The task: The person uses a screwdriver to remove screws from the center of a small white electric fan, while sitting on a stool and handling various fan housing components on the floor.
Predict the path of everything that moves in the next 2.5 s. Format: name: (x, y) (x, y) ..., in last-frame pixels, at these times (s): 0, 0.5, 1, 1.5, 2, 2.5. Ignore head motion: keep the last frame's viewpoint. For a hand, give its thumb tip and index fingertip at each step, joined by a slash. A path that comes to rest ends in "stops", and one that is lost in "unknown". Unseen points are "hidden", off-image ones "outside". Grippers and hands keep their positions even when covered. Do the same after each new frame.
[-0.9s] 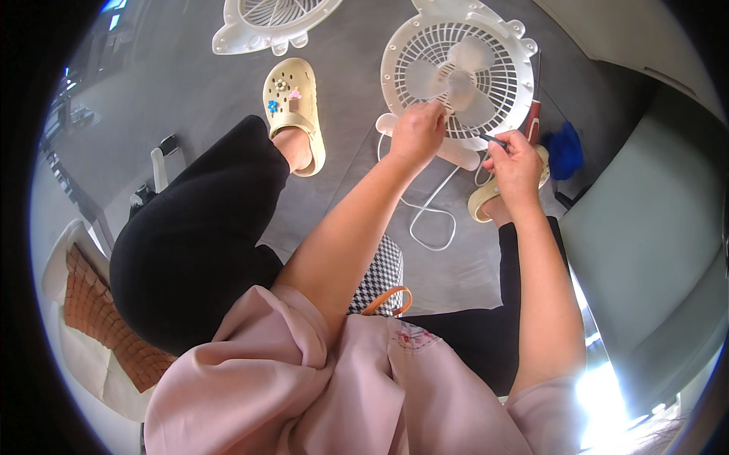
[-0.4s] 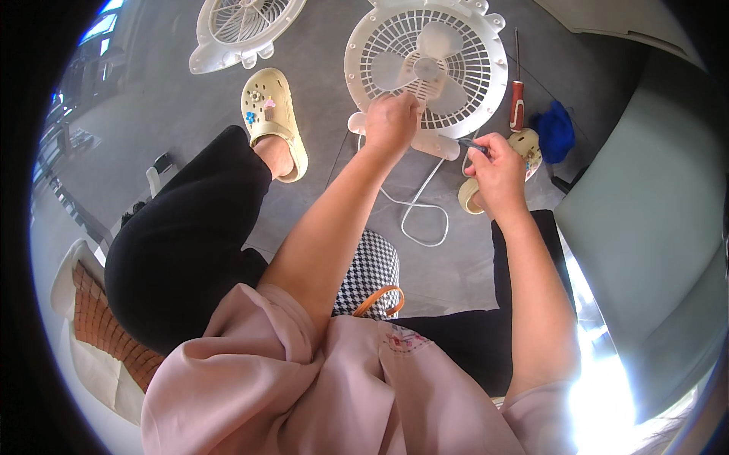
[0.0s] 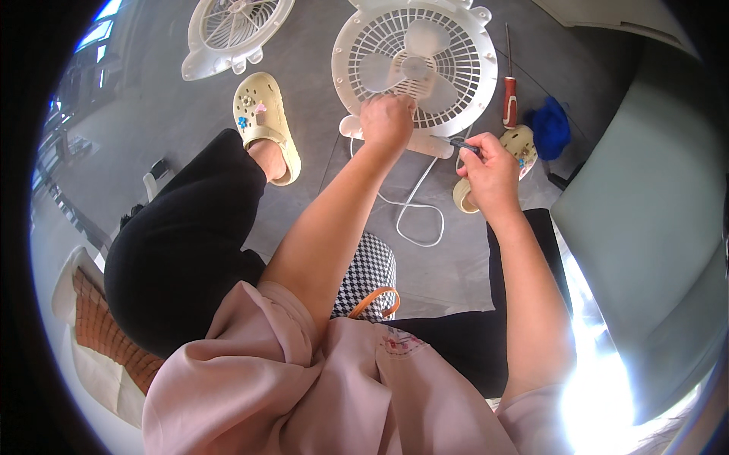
small dark-handled screwdriver: (462, 144) (461, 149) (461, 149) (460, 144) (435, 122) (440, 121)
left hand: (406, 108)/(410, 111) (408, 103)/(409, 102) (369, 72)/(364, 62) (364, 83)/(355, 78) (390, 109)/(398, 103) (391, 111)/(398, 104)
right hand: (461, 150)/(464, 146) (460, 155)/(464, 151) (460, 154)/(463, 151) (463, 148)/(466, 146) (440, 131)/(443, 129) (441, 127)/(443, 126)

